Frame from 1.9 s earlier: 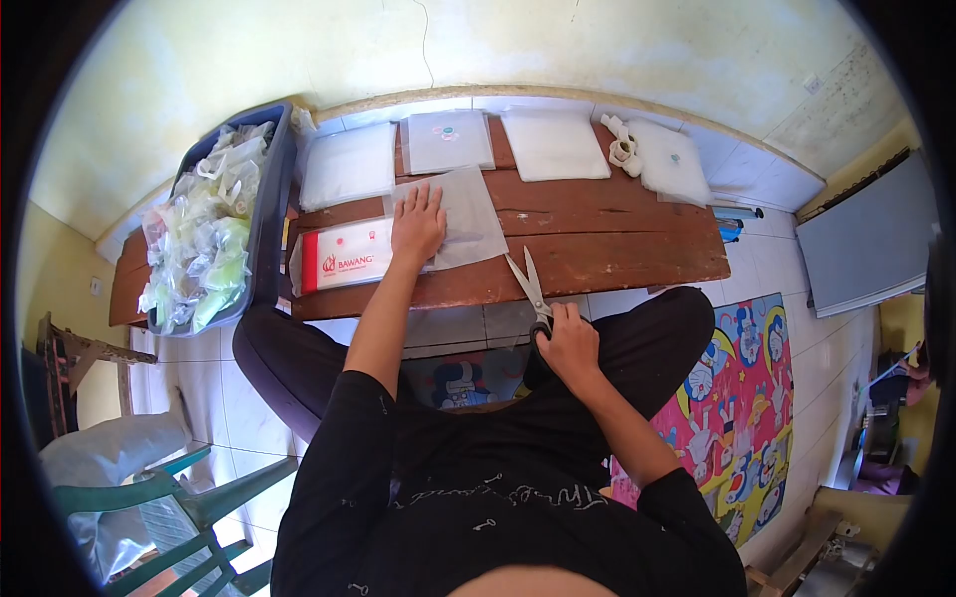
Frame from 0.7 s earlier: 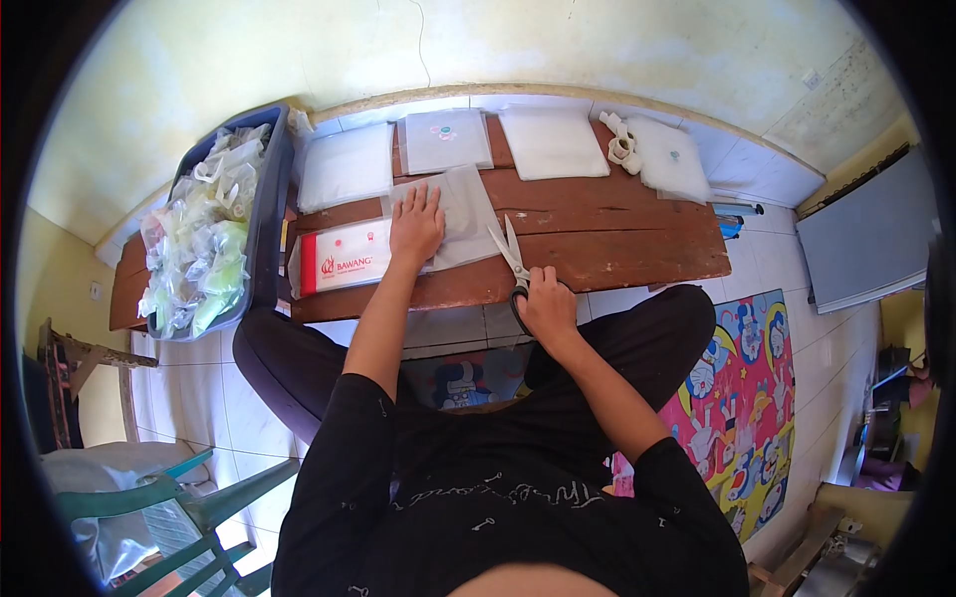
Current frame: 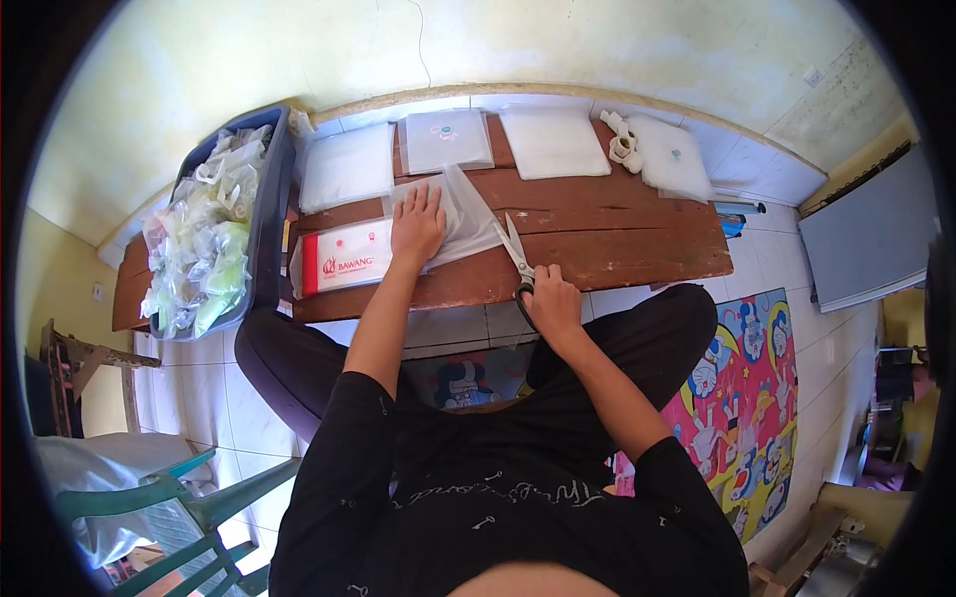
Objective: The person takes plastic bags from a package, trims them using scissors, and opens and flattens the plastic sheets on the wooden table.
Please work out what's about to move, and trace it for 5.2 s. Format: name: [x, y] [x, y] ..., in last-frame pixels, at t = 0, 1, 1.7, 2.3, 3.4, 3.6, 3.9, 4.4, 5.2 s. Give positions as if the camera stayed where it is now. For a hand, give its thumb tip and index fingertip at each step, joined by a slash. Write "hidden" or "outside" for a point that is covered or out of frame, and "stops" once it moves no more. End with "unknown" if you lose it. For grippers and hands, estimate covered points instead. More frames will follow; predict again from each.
black-handled scissors: [524, 270] [528, 270] [524, 260] [515, 255] [523, 245] [514, 235] [514, 235] [510, 227] [506, 221]
right hand: [524, 293]/[541, 281] [527, 292]/[543, 280] [523, 281]/[540, 269] [515, 277]/[533, 263] [523, 265]/[539, 251] [513, 258]/[531, 243] [515, 256]/[532, 244] [507, 250]/[526, 233] [506, 242]/[525, 227]

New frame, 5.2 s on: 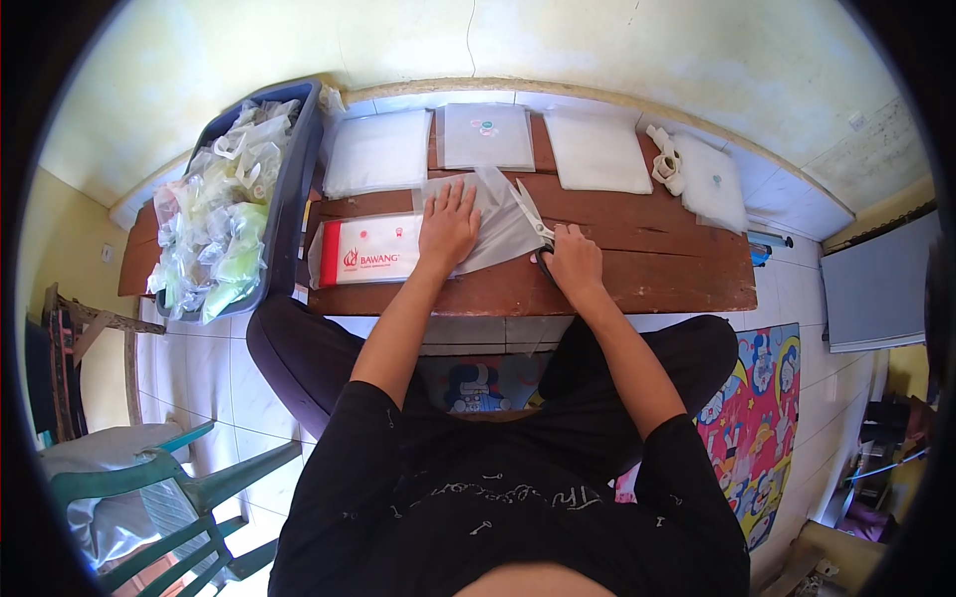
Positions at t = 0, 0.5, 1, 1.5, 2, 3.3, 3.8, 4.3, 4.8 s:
black-handled scissors: [544, 233] [553, 248] [549, 241] [547, 237] [539, 208] [531, 190] [547, 205] [553, 214] [547, 207]
right hand: [541, 255]/[562, 241] [547, 270]/[571, 256] [549, 261]/[568, 250] [550, 257]/[568, 246] [549, 231]/[564, 219] [535, 216]/[558, 204] [558, 233]/[575, 220] [555, 238]/[567, 232] [544, 228]/[545, 224]

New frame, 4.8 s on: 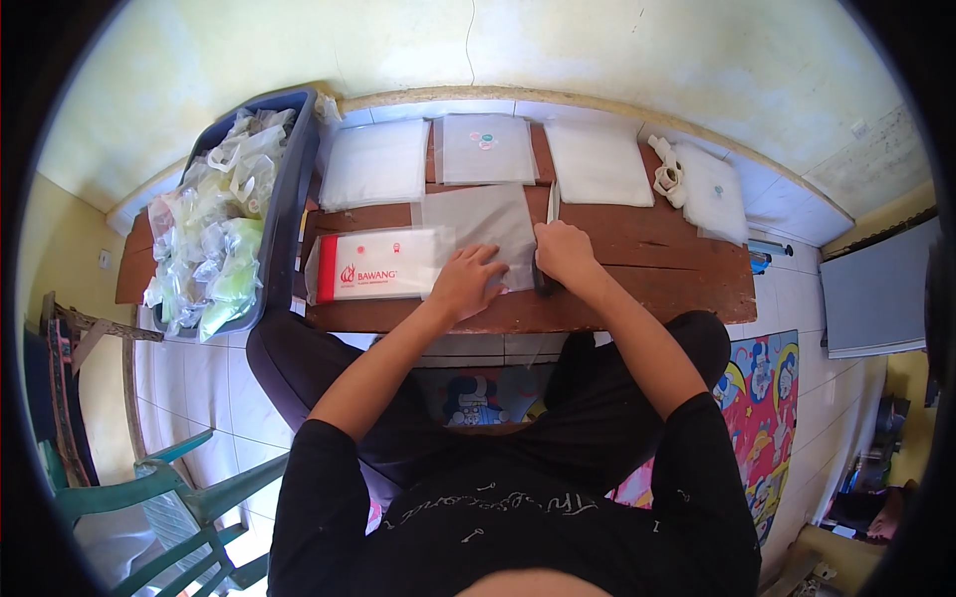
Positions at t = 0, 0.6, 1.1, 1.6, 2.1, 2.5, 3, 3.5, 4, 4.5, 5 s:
clear plastic sheet: [478, 237] [485, 225] [481, 203] [482, 206] [501, 215] [489, 197] [468, 168] [388, 161] [374, 160] stops
left hand: [501, 287]/[505, 267] [487, 224]/[488, 225] [424, 185]/[450, 178] [428, 187]/[436, 196] [472, 248]/[476, 212] [436, 196]/[445, 180] [406, 186]/[410, 185] [349, 169]/[355, 155] [337, 157]/[327, 146] [337, 157]/[328, 143] [364, 142]/[356, 128]
right hand: [544, 244]/[545, 240] [531, 205]/[542, 190] [531, 194]/[524, 196] [538, 200]/[531, 203] [554, 187]/[548, 182] [552, 199]/[545, 191] [538, 188]/[533, 186] [444, 148]/[440, 153] [413, 141]/[416, 146] [411, 136]/[415, 138] [447, 152]/[452, 146]

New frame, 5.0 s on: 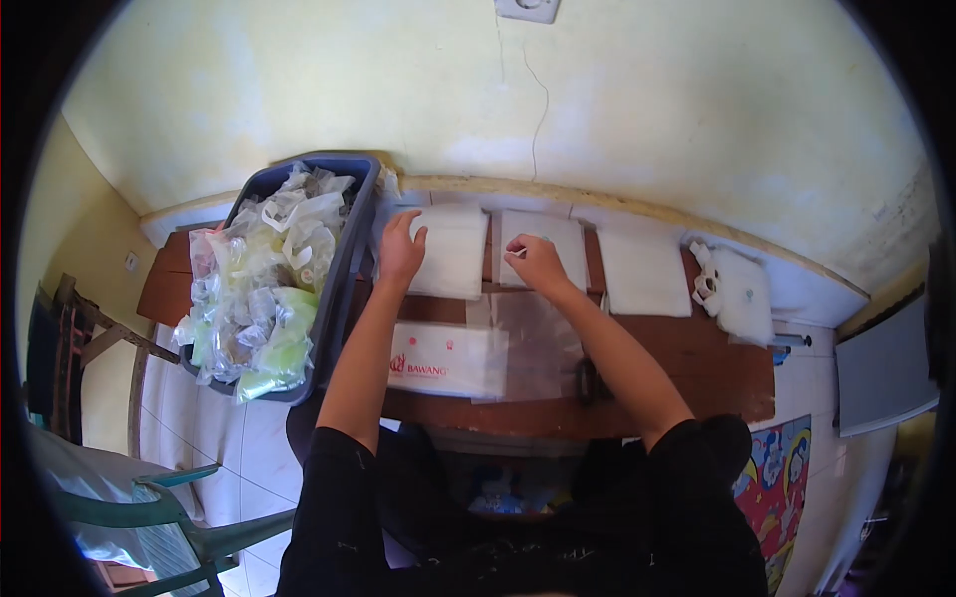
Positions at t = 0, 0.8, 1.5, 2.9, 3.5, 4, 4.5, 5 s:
clear plastic sheet: [526, 345] [530, 337] [506, 317] [588, 366] [573, 363] [585, 295] [636, 287] [644, 278]
left hand: [427, 231]/[420, 215] [495, 326]/[490, 298] [484, 307]/[476, 268] [575, 337]/[572, 296] [548, 318]/[546, 315] [533, 248]/[533, 245] [609, 267]/[602, 250] [615, 257]/[607, 229]
right hand: [509, 256]/[514, 249] [576, 356]/[580, 341] [563, 336]/[550, 320] [575, 353]/[574, 357] [600, 339]/[601, 334] [660, 288]/[651, 286] [679, 291]/[678, 281] [683, 288]/[686, 272]

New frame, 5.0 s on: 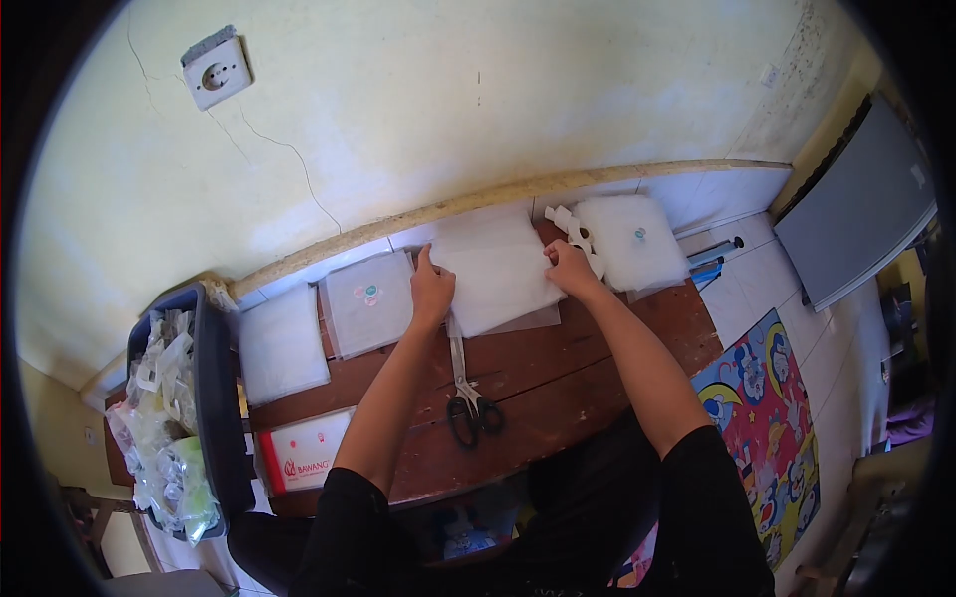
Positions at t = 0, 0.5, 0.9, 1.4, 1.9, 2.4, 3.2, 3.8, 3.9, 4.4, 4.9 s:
long clear plastic bag: hidden hidden hidden hidden [327, 449] [328, 449] [329, 448] [332, 447] [333, 447] [358, 434] [370, 425]
left hand: [449, 274]/[431, 247] [453, 272]/[441, 256] [408, 331]/[403, 322] [354, 457]/[338, 421] [367, 471]/[347, 410] [368, 453]/[346, 404] [370, 441]/[358, 401] [366, 433]/[360, 404] stops
right hand: [547, 268]/[546, 248] [544, 257]/[544, 247] [498, 279]/[499, 273] [378, 423]/[375, 411] [368, 425]/[366, 410] [362, 420]/[369, 418] [361, 419]/[362, 411] [362, 405]/[370, 404] [363, 403]/[370, 402] [378, 365]/[380, 375] [383, 403]/[394, 402]

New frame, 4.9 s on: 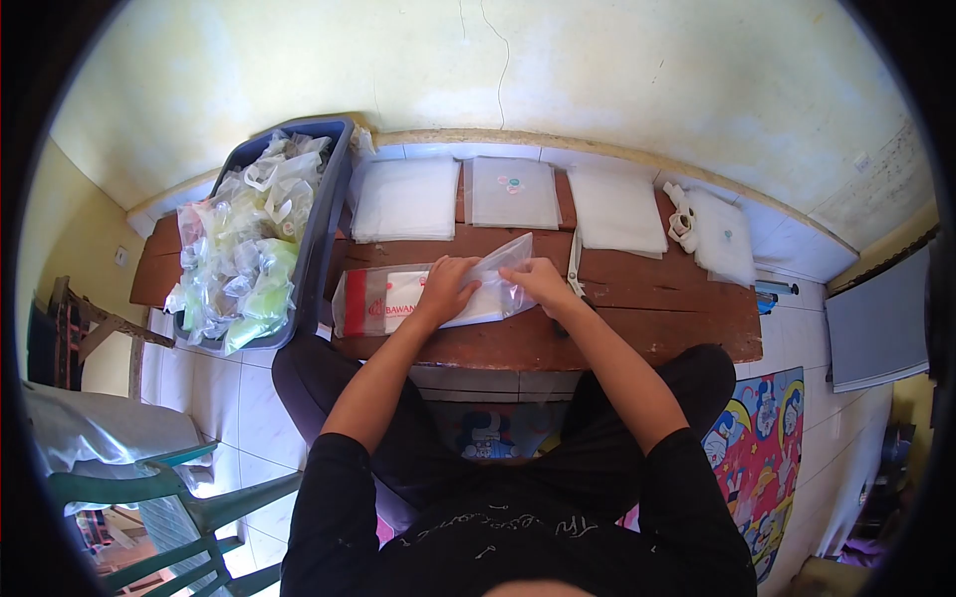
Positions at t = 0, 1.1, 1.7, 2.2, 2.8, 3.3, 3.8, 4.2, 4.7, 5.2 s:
long clear plastic bag: [485, 284] [505, 279] [545, 255] [543, 270] [528, 279] [523, 271] [521, 269] [517, 273] [515, 270] [518, 253]
left hand: [478, 284]/[478, 260] [469, 283]/[475, 262] [475, 283]/[471, 277] [468, 272]/[476, 265] [489, 252]/[480, 220] [473, 272]/[468, 246] [476, 265]/[468, 246] [476, 277]/[472, 260] [473, 274]/[469, 248] [470, 247]/[458, 214]
right hand: [505, 269]/[510, 274] [540, 243]/[510, 251] [583, 241]/[540, 222] [582, 267]/[544, 240] [566, 246]/[559, 238] [564, 271]/[564, 236] [564, 270]/[560, 253] [560, 273]/[561, 260] [556, 264]/[557, 252] [564, 245]/[554, 236]

